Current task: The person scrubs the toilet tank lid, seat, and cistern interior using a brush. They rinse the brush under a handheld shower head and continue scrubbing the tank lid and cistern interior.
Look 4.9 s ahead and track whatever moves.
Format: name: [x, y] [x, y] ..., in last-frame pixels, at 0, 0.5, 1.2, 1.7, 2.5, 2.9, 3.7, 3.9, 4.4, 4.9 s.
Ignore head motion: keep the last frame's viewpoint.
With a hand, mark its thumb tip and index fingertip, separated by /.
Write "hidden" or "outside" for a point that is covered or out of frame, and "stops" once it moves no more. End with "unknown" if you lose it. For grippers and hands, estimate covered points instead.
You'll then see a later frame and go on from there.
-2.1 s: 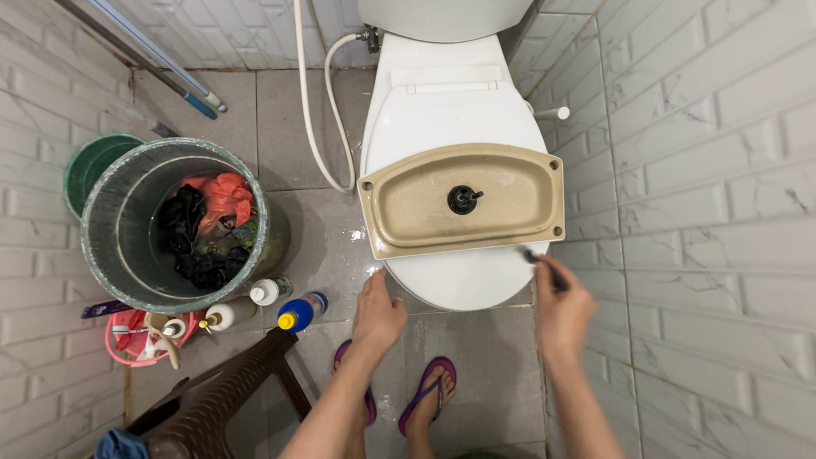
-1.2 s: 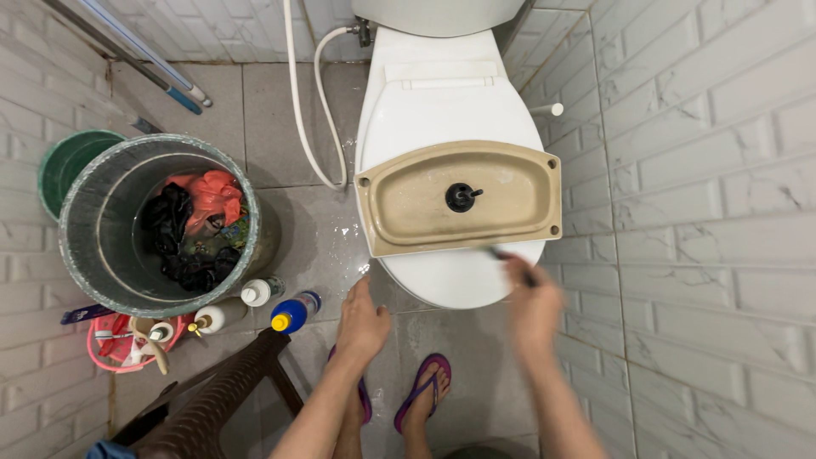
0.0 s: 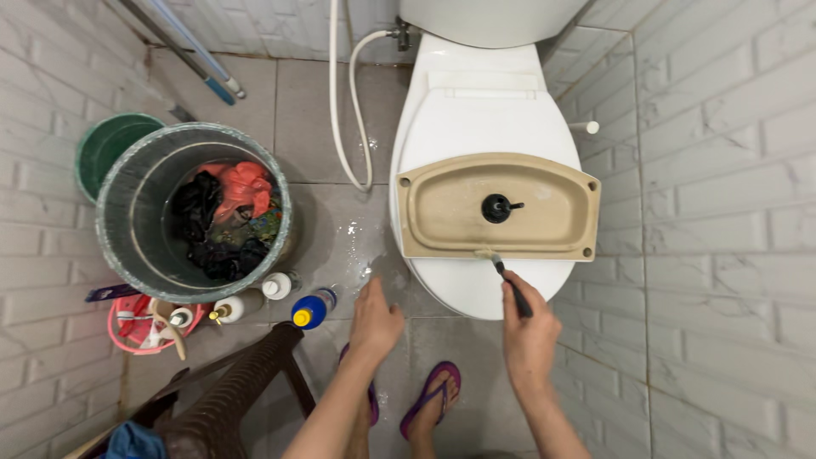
small black-handled brush: [510, 284] [436, 170] [436, 192] [511, 147] [620, 230] [587, 282] outside outside outside outside
left hand: [393, 307]/[375, 275] [386, 302]/[371, 269] [386, 283]/[371, 249] [419, 245]/[418, 211] [434, 246]/[428, 208] [450, 261]/[443, 221] outside outside outside outside
right hand: [506, 279]/[510, 265] [430, 173]/[431, 164] [435, 201]/[432, 186] [509, 141]/[512, 146] [626, 214]/[628, 226] [595, 268]/[592, 269] outside outside outside outside

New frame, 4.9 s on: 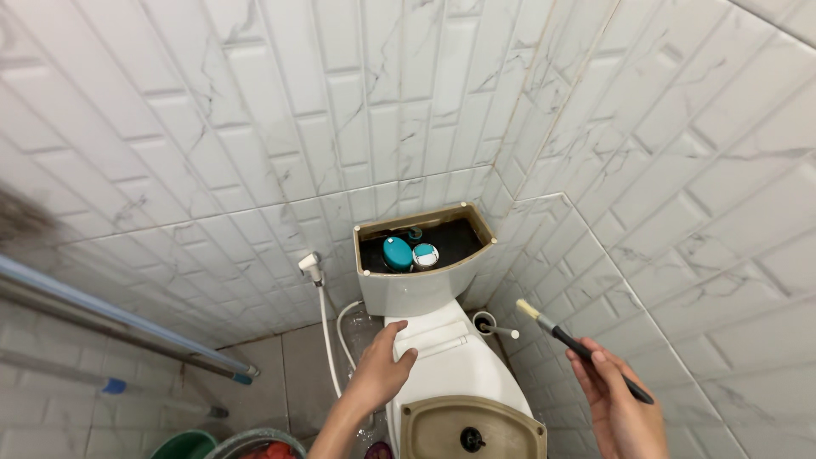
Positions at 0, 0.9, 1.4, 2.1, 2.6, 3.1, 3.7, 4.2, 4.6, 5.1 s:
small black-handled brush: [580, 349] [490, 328] [473, 270] [468, 276] [462, 279] [448, 286] [376, 233] [411, 224] [430, 220] [466, 211]
left hand: [414, 351]/[403, 322] [377, 342]/[372, 316] [403, 326]/[401, 300] [410, 322]/[404, 294] [386, 317]/[376, 289] [371, 324]/[357, 297] [362, 316]/[349, 287] [360, 233]/[355, 231] [362, 230]/[360, 235] [364, 227]/[356, 235]
right hand: [603, 356]/[585, 348] [497, 329]/[494, 325] [472, 271]/[472, 260] [467, 277]/[469, 265] [453, 282]/[454, 274] [439, 286]/[441, 278] [380, 235]/[378, 224] [408, 227]/[409, 218] [432, 224]/[433, 215] [463, 215]/[465, 207]

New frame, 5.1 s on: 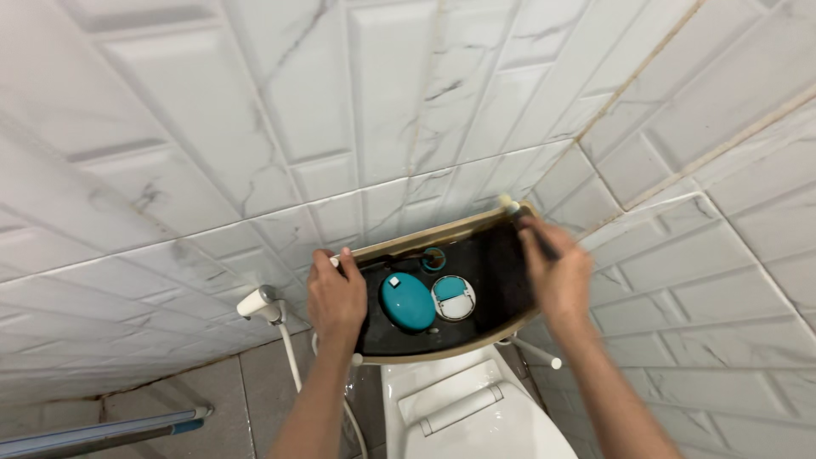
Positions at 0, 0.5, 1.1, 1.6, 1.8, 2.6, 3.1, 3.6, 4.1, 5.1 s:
small black-handled brush: [529, 226] [582, 223] [606, 234] [583, 228] [612, 259] [470, 248] [455, 324] [505, 308] [481, 332] outside
left hand: [345, 249]/[332, 259] [354, 247]/[327, 258] [352, 247]/[325, 259] [352, 247]/[325, 259] [351, 247]/[323, 257] [354, 247]/[329, 257] [355, 248]/[333, 259] [356, 247]/[334, 258] [356, 247]/[334, 260] outside
right hand: [524, 232]/[526, 218] [584, 233]/[580, 219] [599, 239]/[592, 228] [585, 238]/[579, 224] [599, 259]/[590, 247] [474, 247]/[475, 236] [452, 320]/[449, 304] [499, 316]/[497, 300] [482, 330]/[480, 311] outside

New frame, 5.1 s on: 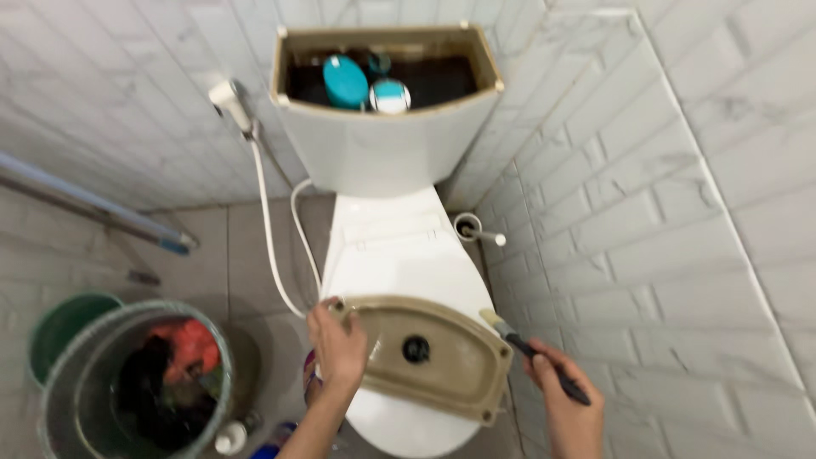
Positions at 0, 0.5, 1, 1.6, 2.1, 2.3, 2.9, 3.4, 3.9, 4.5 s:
small black-handled brush: [533, 356] [455, 381] [496, 352] [463, 336] [454, 324] [408, 325] [387, 333] [378, 312] [369, 317] [406, 311]
left hand: [353, 311]/[332, 295] [364, 423]/[362, 372] [354, 442]/[369, 381] [362, 445]/[373, 384] [364, 446]/[375, 386] [363, 448]/[376, 386] [371, 448]/[377, 385] [370, 448]/[376, 384] [376, 443]/[379, 382] [382, 432]/[381, 379]
right hand: [542, 357]/[537, 346] [465, 385]/[465, 368] [489, 349]/[488, 337] [461, 336]/[455, 323] [444, 326]/[447, 311] [406, 329]/[406, 315] [384, 336]/[383, 325] [376, 308]/[379, 307] [366, 315]/[372, 312] [404, 306]/[408, 304]

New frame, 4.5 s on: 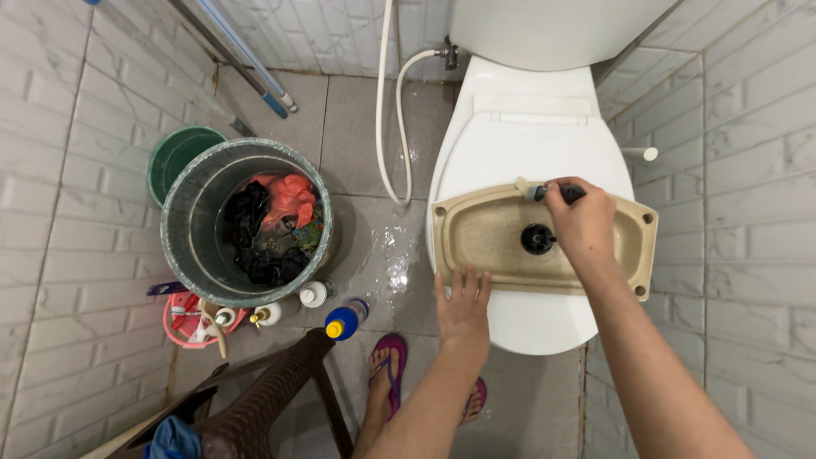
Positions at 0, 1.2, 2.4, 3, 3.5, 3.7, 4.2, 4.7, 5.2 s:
small black-handled brush: [548, 193] [543, 196] [541, 199] [518, 219] [467, 275] [471, 253] [525, 318] [599, 324] [644, 322]
left hand: [475, 321]/[484, 269] [468, 327]/[484, 273] [458, 330]/[483, 273] [461, 330]/[478, 274] [416, 303]/[401, 270] [418, 303]/[403, 276] [421, 305]/[412, 273] [445, 315]/[445, 261] [447, 323]/[447, 263]
right hand: [550, 183]/[550, 186] [542, 191]/[543, 189] [541, 194]/[542, 192] [514, 222]/[515, 207] [461, 277]/[457, 264] [464, 258]/[466, 247] [519, 313]/[522, 298] [595, 325]/[599, 312] [644, 326]/[646, 314]

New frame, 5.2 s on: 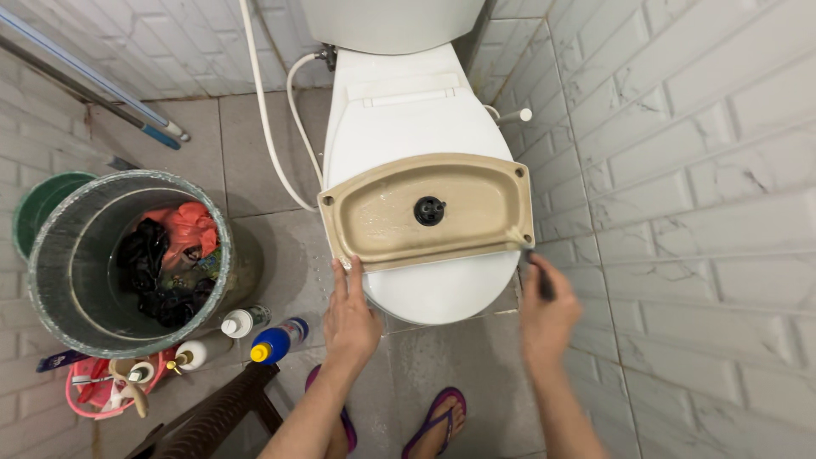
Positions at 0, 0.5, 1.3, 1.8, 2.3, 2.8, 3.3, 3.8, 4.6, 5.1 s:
small black-handled brush: [533, 264] [581, 260] [550, 267] [574, 209] [569, 236] [556, 196] [567, 179] [525, 171] [372, 175] [347, 205]
left hand: [365, 315]/[351, 255] [366, 323]/[364, 257] [359, 325]/[362, 257] [358, 326]/[360, 258] [357, 326]/[359, 257] [355, 326]/[359, 257] [355, 324]/[359, 255] [359, 314]/[364, 255] [365, 309]/[371, 253] [358, 324]/[367, 261]
right hand: [532, 267]/[534, 257] [571, 261]/[572, 249] [544, 265]/[544, 250] [571, 208]/[571, 203] [567, 233]/[562, 233] [558, 193]/[555, 186] [553, 172]/[551, 167] [520, 165]/[521, 158] [360, 185]/[356, 179] [347, 202]/[346, 194]

